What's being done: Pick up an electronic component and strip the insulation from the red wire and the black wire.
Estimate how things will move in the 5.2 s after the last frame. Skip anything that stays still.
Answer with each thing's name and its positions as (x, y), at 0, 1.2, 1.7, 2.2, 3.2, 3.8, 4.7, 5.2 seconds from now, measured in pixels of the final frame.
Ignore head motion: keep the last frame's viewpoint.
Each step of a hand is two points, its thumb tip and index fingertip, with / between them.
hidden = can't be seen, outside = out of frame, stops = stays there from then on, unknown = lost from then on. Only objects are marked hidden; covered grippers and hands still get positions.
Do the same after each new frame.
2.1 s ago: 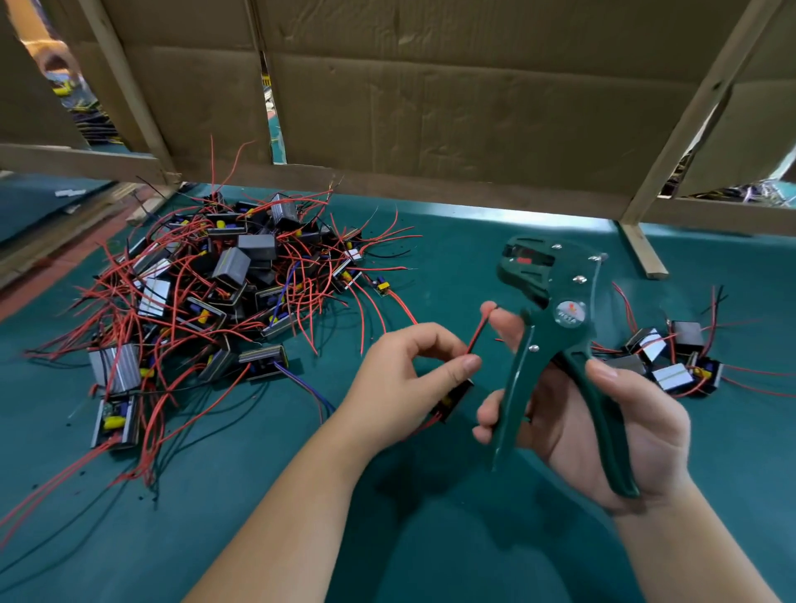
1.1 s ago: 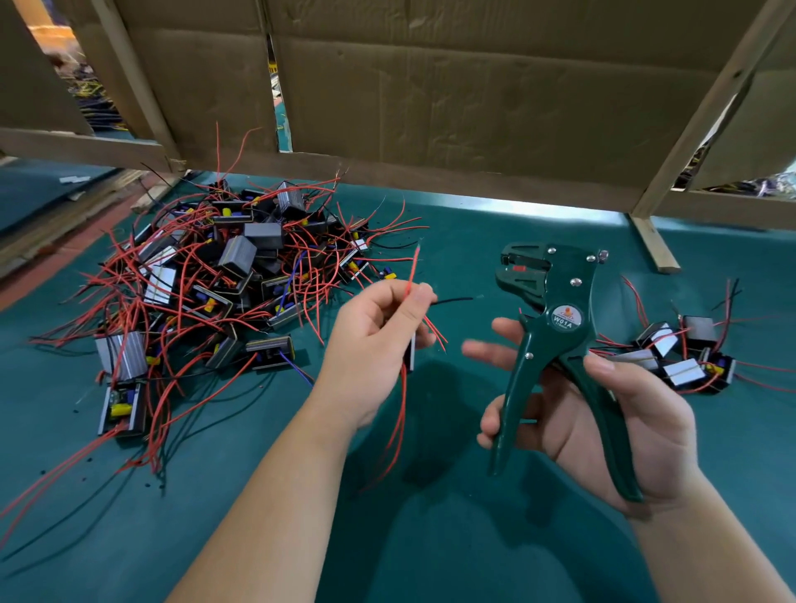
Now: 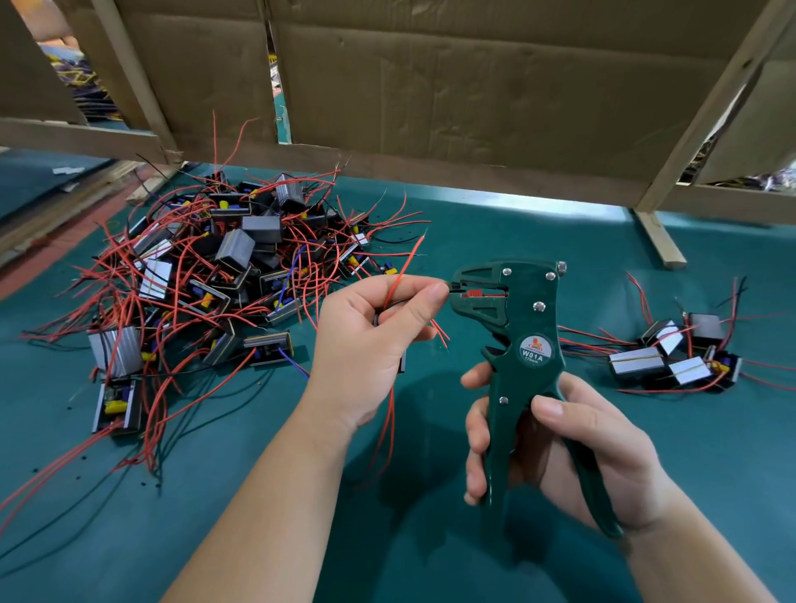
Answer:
green wire stripper: (529, 370) (537, 358) (543, 348) (527, 376) (530, 378) (519, 357) (551, 338) (618, 324)
black and silver wired component: (400, 361) (399, 345) (396, 365) (379, 370) (383, 370) (391, 386) (472, 304) (564, 307)
left hand: (441, 291)/(442, 292) (409, 263)/(431, 289) (424, 278)/(453, 298) (432, 312)/(435, 339) (426, 309)/(421, 348) (426, 312)/(450, 357) (365, 269)/(386, 267) (315, 289)/(313, 269)
right hand: (520, 399)/(458, 382) (528, 362)/(481, 393) (565, 366)/(476, 359) (539, 391)/(456, 402) (525, 406)/(463, 413) (523, 341)/(477, 382) (524, 381)/(487, 332) (569, 346)/(583, 338)

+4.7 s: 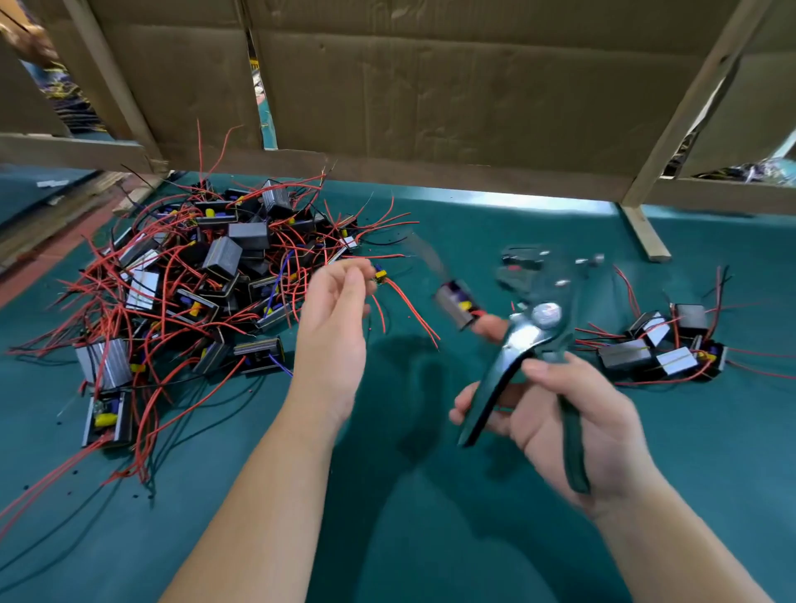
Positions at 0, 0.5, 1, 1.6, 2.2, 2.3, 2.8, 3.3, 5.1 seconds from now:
green wire stripper: (537, 336) (603, 319) (585, 317) (565, 323) (554, 324) (553, 325) (558, 325) (566, 323) hidden
black and silver wired component: (458, 305) (542, 305) (627, 305) stops
component with purple and red wires: (264, 290) (268, 288) (356, 255) (336, 263) stops
black and silver wired component: (215, 220) (215, 220) (215, 220) (215, 220) (285, 189) (297, 184) (361, 155) (397, 233) hidden
left hand: (352, 274)/(373, 271) (303, 294)/(301, 274) (391, 293)/(406, 257) (255, 264)/(213, 245) (256, 258)/(198, 220) (252, 241)/(197, 226) (316, 174)/(336, 143) (387, 264)/(396, 215) unknown
right hand: (511, 379)/(474, 332) (556, 343)/(570, 334) (567, 350)/(520, 309) (577, 358)/(496, 315) (555, 354)/(489, 322) (551, 350)/(485, 322) (572, 370)/(484, 326) (574, 365)/(487, 322) unknown

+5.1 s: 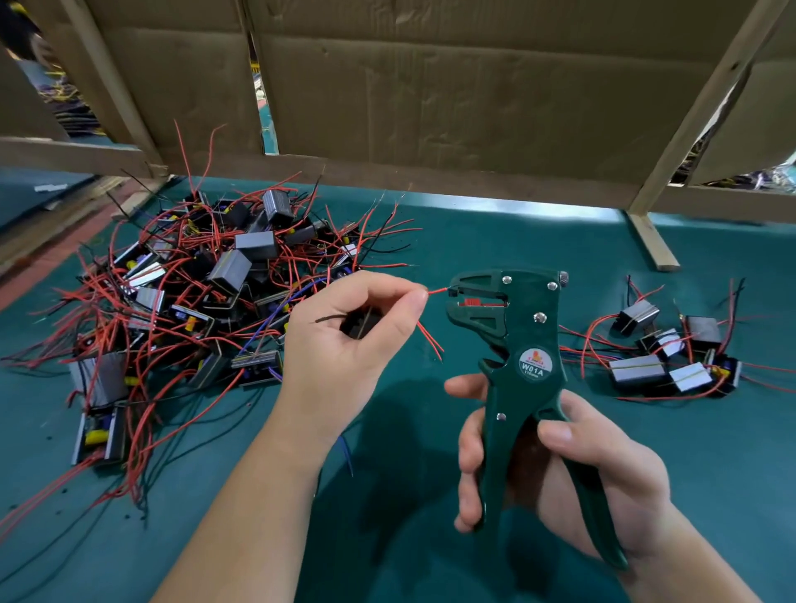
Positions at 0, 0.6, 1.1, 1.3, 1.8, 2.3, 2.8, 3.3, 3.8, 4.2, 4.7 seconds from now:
green wire stripper: hidden hidden (523, 391) (523, 392) (535, 360) (512, 382) (517, 391) (519, 394) (524, 363) (482, 390) (479, 382)
black and silver wired component: hidden hidden (365, 330) (365, 332) (384, 339) (376, 320) (393, 323) (394, 324) (412, 342) (426, 356) (433, 348)

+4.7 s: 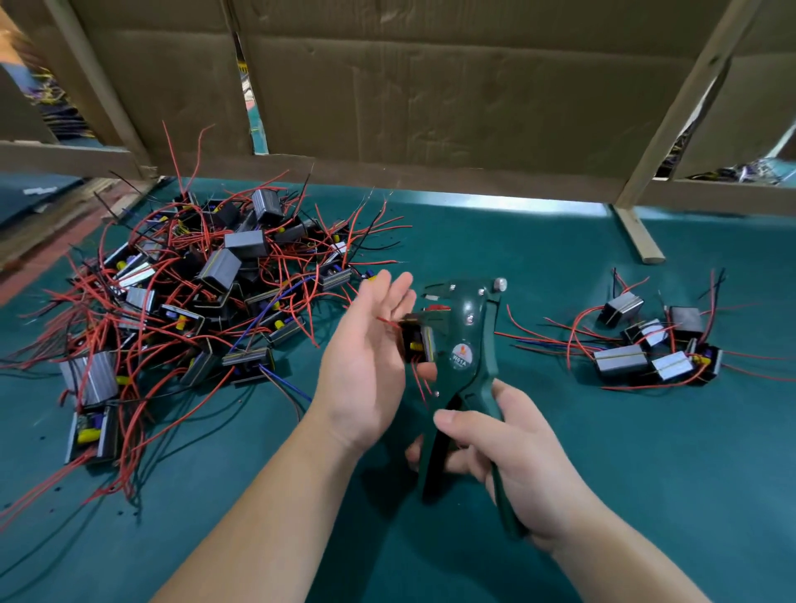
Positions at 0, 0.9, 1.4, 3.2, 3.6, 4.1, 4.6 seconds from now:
green wire stripper: (464, 374) (599, 324) (619, 323) (535, 363) (588, 359) (541, 354) (502, 365)
black and silver wired component: (417, 341) hidden hidden (602, 328) stops
black and silver wired component: (219, 270) (219, 270) (234, 251) (422, 350) (372, 336) (367, 387) (356, 374)
left hand: (373, 279)/(409, 261) (241, 309)/(191, 264) (239, 274)/(225, 279) (380, 308)/(408, 292) (340, 271)/(337, 258) (398, 285)/(399, 306) (390, 281)/(393, 291)
right hand: (430, 425)/(420, 379) (543, 346)/(563, 342) (567, 344)/(588, 347) (501, 446)/(422, 386) (571, 414)/(473, 347) outside (533, 384)/(449, 370)

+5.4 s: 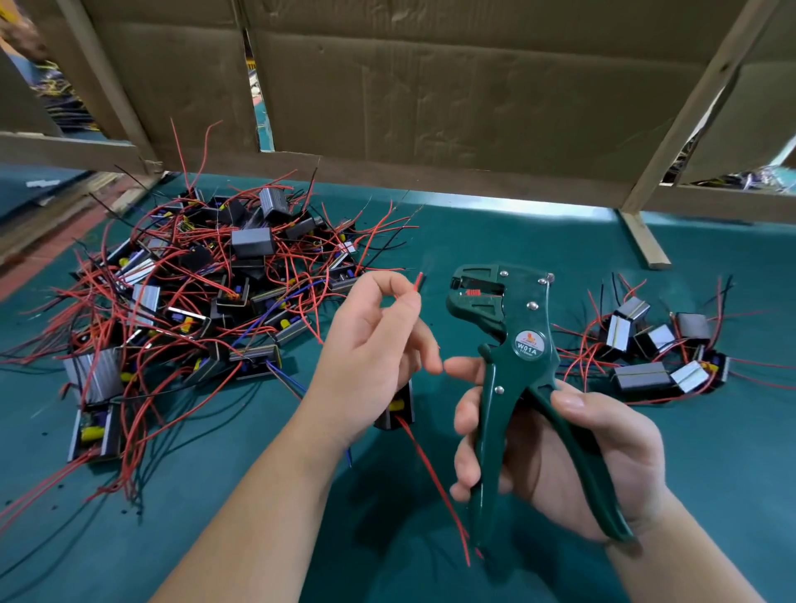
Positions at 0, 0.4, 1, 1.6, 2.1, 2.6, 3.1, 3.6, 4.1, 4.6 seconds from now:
green wire stripper: (521, 366) (524, 363) (524, 362) (512, 378) (516, 380) (510, 378) (534, 358) (509, 373) (514, 380) (511, 382)
black and silver wired component: (397, 405) (398, 402) (394, 394) (394, 375) (391, 375) (392, 377) (364, 375) hidden hidden hidden
left hand: (406, 292)/(411, 303) (409, 291)/(412, 294) (406, 290)/(407, 296) (430, 299)/(436, 297) (428, 305)/(436, 305) (428, 301)/(431, 300) (381, 282)/(399, 263) (419, 302)/(426, 306) (427, 308)/(435, 308) (424, 315)/(429, 316)
right hand: (515, 382)/(429, 363) (522, 379)/(433, 362) (528, 379)/(437, 364) (503, 413)/(436, 390) (503, 410)/(444, 399) (506, 393)/(458, 409) (537, 379)/(453, 363) (503, 392)/(428, 384) (510, 406)/(442, 405) (502, 407)/(447, 413)

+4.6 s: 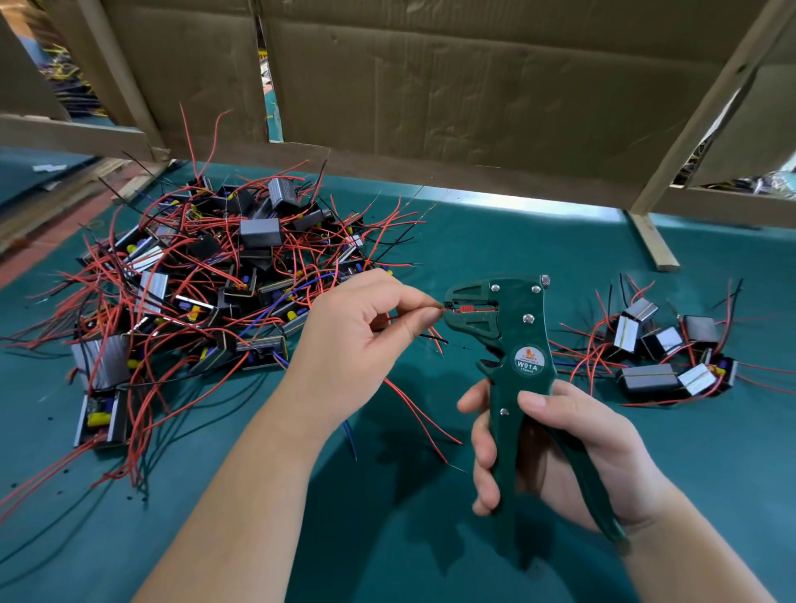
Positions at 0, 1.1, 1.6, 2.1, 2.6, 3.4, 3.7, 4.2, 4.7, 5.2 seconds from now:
green wire stripper: (522, 379) (492, 368) (570, 338) (696, 311) (671, 315) (650, 316) (580, 331) (508, 360) (515, 356) (599, 326)
black and silver wired component: hidden hidden (514, 378) (641, 334) hidden hidden hidden (591, 354) (591, 354) hidden
black and silver wired component: (239, 282) (239, 282) (243, 270) (248, 258) (252, 246) (423, 281) (479, 335) (440, 380) (424, 382) (390, 352)
left hand: (435, 310)/(440, 312) (431, 292)/(443, 314) (240, 264)/(268, 294) (258, 298)/(219, 257) (249, 254)/(239, 236) (408, 291)/(406, 267) (466, 338)/(470, 325) (456, 309)/(464, 288) (448, 336)/(458, 337) (410, 278)/(419, 293)
right hand: (515, 404)/(456, 409) (473, 408)/(450, 376) (585, 390)/(503, 354) (664, 330)/(635, 294) (644, 334)/(617, 301) (657, 348)/(557, 302) (569, 367)/(497, 306) (495, 400)/(442, 371) (506, 392)/(447, 342) (602, 362)/(511, 316)

